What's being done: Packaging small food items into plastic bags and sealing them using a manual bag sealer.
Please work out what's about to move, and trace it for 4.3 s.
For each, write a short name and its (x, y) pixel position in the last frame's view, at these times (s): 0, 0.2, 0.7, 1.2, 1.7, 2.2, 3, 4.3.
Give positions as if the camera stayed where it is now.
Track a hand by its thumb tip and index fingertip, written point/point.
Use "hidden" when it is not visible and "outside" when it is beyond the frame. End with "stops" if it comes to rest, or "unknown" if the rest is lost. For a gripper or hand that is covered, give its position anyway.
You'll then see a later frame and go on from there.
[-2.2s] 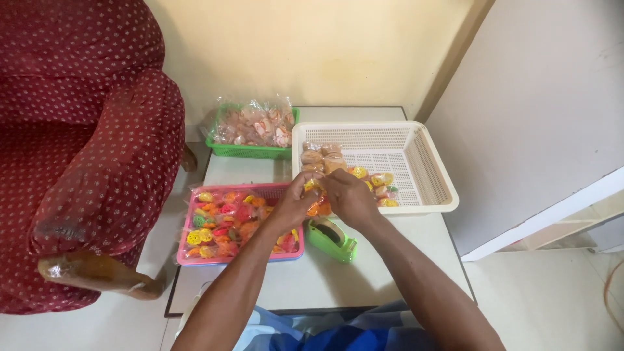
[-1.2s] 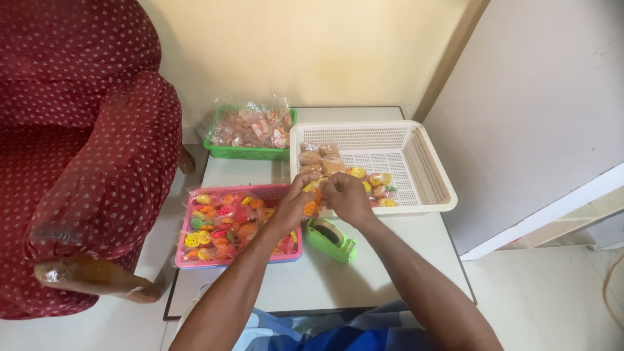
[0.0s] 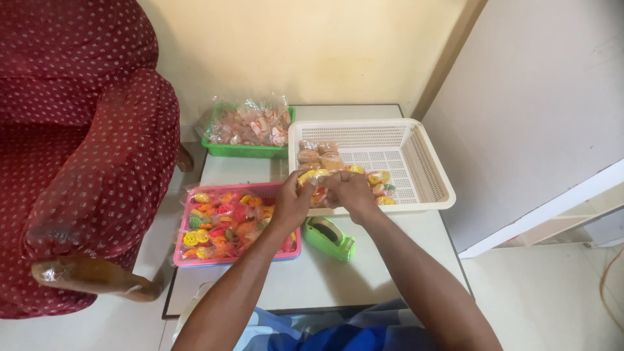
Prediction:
clear bag of yellow and orange snacks: (315, 185) (315, 185) (318, 188) (321, 198) (329, 205) (330, 204) (329, 204) (323, 193)
left hand: (311, 183)/(310, 175) (310, 179)/(309, 173) (311, 184)/(312, 175) (320, 197)/(317, 189) (330, 207)/(325, 199) (328, 203)/(324, 197) (328, 204)/(324, 197) (320, 194)/(317, 186)
right hand: (322, 182)/(326, 190) (322, 179)/(329, 180) (327, 181)/(325, 181) (349, 222)/(354, 226) (347, 239)/(345, 236) (351, 238)/(349, 240) (357, 244)/(356, 244) (356, 248)/(354, 248)

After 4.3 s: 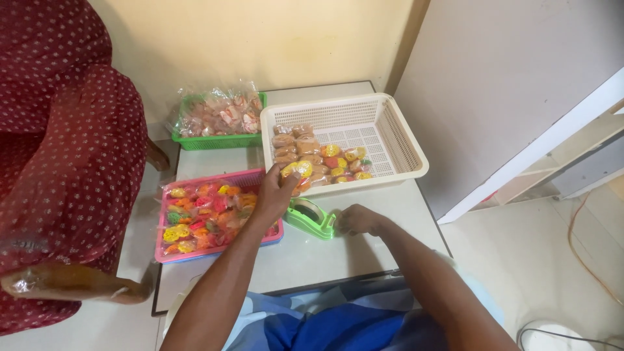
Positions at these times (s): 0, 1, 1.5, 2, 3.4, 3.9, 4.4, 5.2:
clear bag of yellow and orange snacks: (298, 175) (293, 173) (293, 172) (295, 173) (291, 173) (290, 171) (290, 171) (322, 150)
left hand: (295, 176)/(292, 168) (293, 175)/(287, 166) (295, 178)/(288, 167) (297, 181)/(291, 167) (296, 179)/(287, 166) (288, 176)/(285, 164) (288, 176)/(286, 165) (320, 159)/(312, 147)
right hand: (339, 226)/(337, 227) (327, 196)/(323, 199) (308, 177)/(303, 180) (307, 179)/(303, 181) (301, 175)/(304, 175) (299, 178)/(298, 177) (297, 173)/(301, 180) (333, 160)/(331, 148)

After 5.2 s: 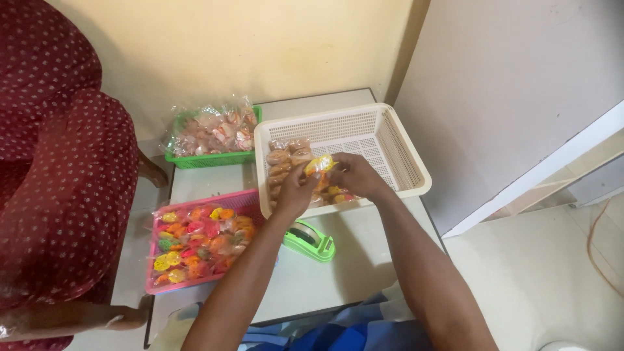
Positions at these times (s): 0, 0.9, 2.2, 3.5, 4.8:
clear bag of yellow and orange snacks: (320, 170) (350, 153) (344, 160) stops
left hand: (318, 176)/(310, 163) (342, 156)/(344, 145) (336, 171)/(336, 161) (212, 203)/(216, 191) (198, 204)/(200, 195)
right hand: (333, 177)/(331, 163) (354, 157)/(358, 142) (355, 149)/(356, 154) (271, 194)/(266, 185) (232, 215)/(236, 207)

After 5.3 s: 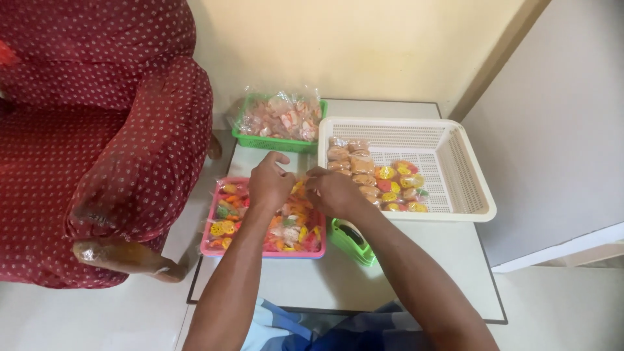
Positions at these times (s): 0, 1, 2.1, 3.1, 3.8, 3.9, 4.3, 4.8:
clear bag of red, green and yellow snacks: (299, 189) (336, 204) (342, 196) (333, 198) (334, 198) (335, 199) (337, 203) (329, 204)
left hand: (286, 179)/(286, 166) (333, 223)/(334, 187) (340, 180)/(338, 176) (323, 166)/(325, 177) (321, 167)/(327, 175) (322, 167)/(329, 176) (335, 177)/(333, 178) (326, 173)/(325, 170)
right hand: (312, 197)/(307, 192) (351, 195)/(347, 191) (356, 173)/(347, 177) (349, 180)/(341, 188) (334, 194)/(336, 192) (339, 188)/(337, 188) stops

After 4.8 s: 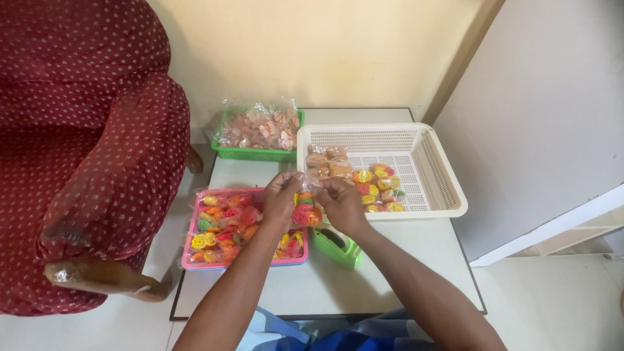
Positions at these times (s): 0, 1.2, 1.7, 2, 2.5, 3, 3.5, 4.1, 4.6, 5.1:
clear bag of red, green and yellow snacks: (307, 206) (310, 212) (312, 213) (314, 211) stops
left hand: (303, 176)/(302, 173) (311, 183)/(311, 180) (315, 188)/(315, 183) (314, 190)/(312, 183) (318, 187)/(316, 190) (316, 188)/(318, 190) (314, 189)/(315, 186) (314, 188)/(313, 184) (316, 193)/(312, 185) (319, 196)/(313, 186)
right hand: (316, 193)/(314, 187) (318, 192)/(311, 187) (317, 189)/(318, 184) (324, 183)/(322, 184) (324, 183)/(322, 183) (327, 181)/(319, 186) (319, 190)/(317, 185) (324, 190)/(316, 189) (326, 189)/(319, 189) (325, 198)/(321, 194)

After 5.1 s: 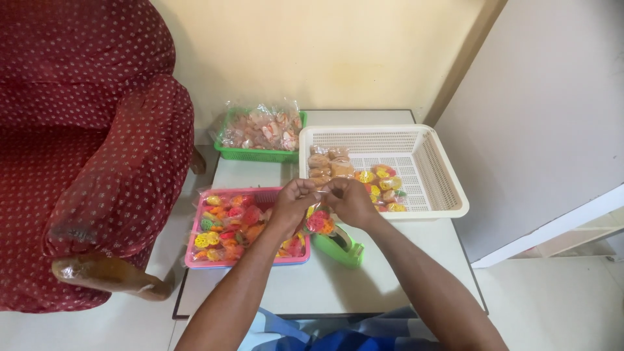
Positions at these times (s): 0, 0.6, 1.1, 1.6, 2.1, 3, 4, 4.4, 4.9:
clear bag of red, green and yellow snacks: (319, 214) (319, 203) (318, 200) (319, 195) (318, 194) (329, 194) (345, 211) stops
left hand: (321, 196)/(314, 186) (319, 197)/(323, 183) (315, 192)/(317, 188) (315, 188)/(318, 176) (320, 188)/(321, 178) (323, 187)/(322, 180) (342, 208)/(339, 200) stops
right hand: (326, 198)/(323, 194) (326, 193)/(321, 192) (337, 171)/(333, 189) (328, 185)/(325, 193) (327, 186)/(324, 192) (349, 195)/(345, 191) (355, 241)/(354, 239) (361, 239)/(361, 240) (369, 247)/(367, 242)

